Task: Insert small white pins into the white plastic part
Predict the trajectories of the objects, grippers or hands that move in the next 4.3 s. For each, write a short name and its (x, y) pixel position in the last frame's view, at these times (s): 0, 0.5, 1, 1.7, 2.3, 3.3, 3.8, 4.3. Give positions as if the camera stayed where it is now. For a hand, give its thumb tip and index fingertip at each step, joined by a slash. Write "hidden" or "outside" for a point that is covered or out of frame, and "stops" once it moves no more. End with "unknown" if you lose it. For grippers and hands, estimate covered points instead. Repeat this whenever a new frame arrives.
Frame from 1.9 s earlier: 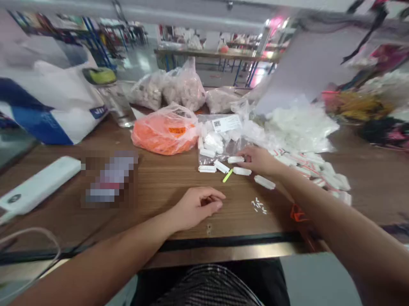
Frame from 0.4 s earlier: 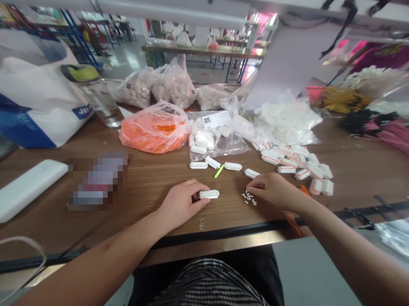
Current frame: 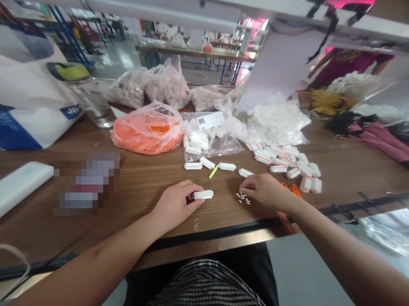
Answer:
left hand: (201, 199)/(205, 195) (200, 200)/(203, 196) (200, 200)/(203, 196) (198, 204)/(200, 193) (197, 201)/(200, 194) (198, 200)/(197, 198) stops
right hand: (244, 190)/(243, 196) (243, 190)/(242, 195) (244, 190)/(242, 195) (242, 190)/(242, 194) (213, 185)/(214, 189) (203, 193)/(201, 196) stops

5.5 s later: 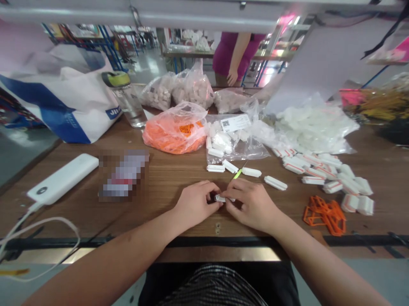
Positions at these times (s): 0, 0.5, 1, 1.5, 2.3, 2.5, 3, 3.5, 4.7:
right hand: (228, 199)/(222, 200) (226, 200)/(223, 203) (271, 198)/(270, 205) (271, 200)/(273, 210) (224, 196)/(224, 201) (223, 195)/(224, 201) (223, 194)/(226, 202) (224, 200)/(226, 204) (270, 201)/(267, 206)

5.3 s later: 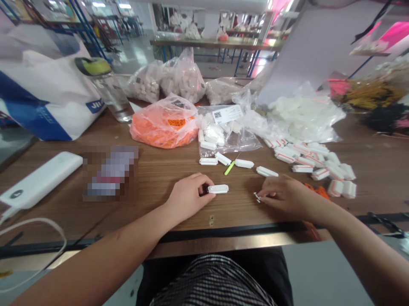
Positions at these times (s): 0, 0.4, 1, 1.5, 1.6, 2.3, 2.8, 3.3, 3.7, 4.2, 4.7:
right hand: (260, 196)/(260, 201) (266, 189)/(265, 193) (261, 192)/(264, 200) (262, 193)/(271, 206) (262, 194)/(266, 202) (219, 186)/(219, 191) (218, 185)/(222, 191) (217, 191)/(223, 198) (257, 183)/(258, 192) (260, 188)/(269, 202) (260, 188)/(260, 197)

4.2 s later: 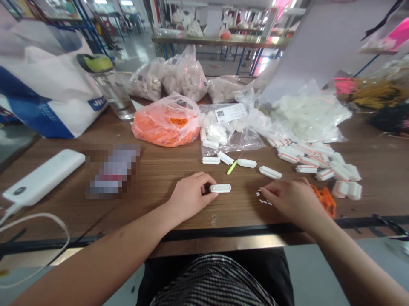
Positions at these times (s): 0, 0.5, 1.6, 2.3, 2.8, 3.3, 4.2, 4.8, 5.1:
right hand: (263, 188)/(272, 202) (263, 188)/(262, 197) (264, 185)/(262, 191) (218, 186)/(219, 193) (217, 187)/(218, 192) (220, 192)/(217, 195) (254, 178)/(248, 181) (268, 191)/(271, 199) (269, 190)/(267, 193)

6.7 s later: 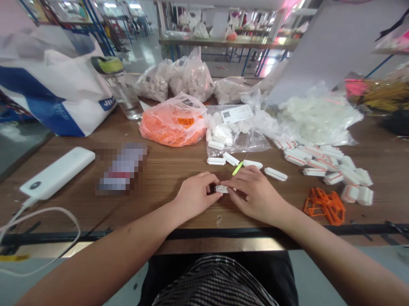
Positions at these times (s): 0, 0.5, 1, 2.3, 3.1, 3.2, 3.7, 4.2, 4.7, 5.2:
right hand: (229, 188)/(222, 191) (235, 187)/(229, 191) (265, 193)/(265, 198) (237, 186)/(237, 192) (225, 185)/(225, 190) (227, 185)/(224, 189) (233, 187)/(231, 193) (266, 198)/(266, 205) (246, 189)/(246, 195) (228, 183)/(228, 190)

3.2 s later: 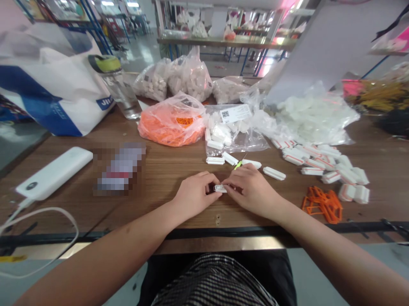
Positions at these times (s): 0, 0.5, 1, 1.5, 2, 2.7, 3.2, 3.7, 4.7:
right hand: (226, 184)/(223, 189) (232, 186)/(230, 193) (265, 197)/(265, 204) (245, 188)/(245, 194) (227, 183)/(227, 190) (231, 190)/(226, 193) (268, 199)/(268, 206) (250, 188)/(250, 194) (230, 188)/(227, 194)

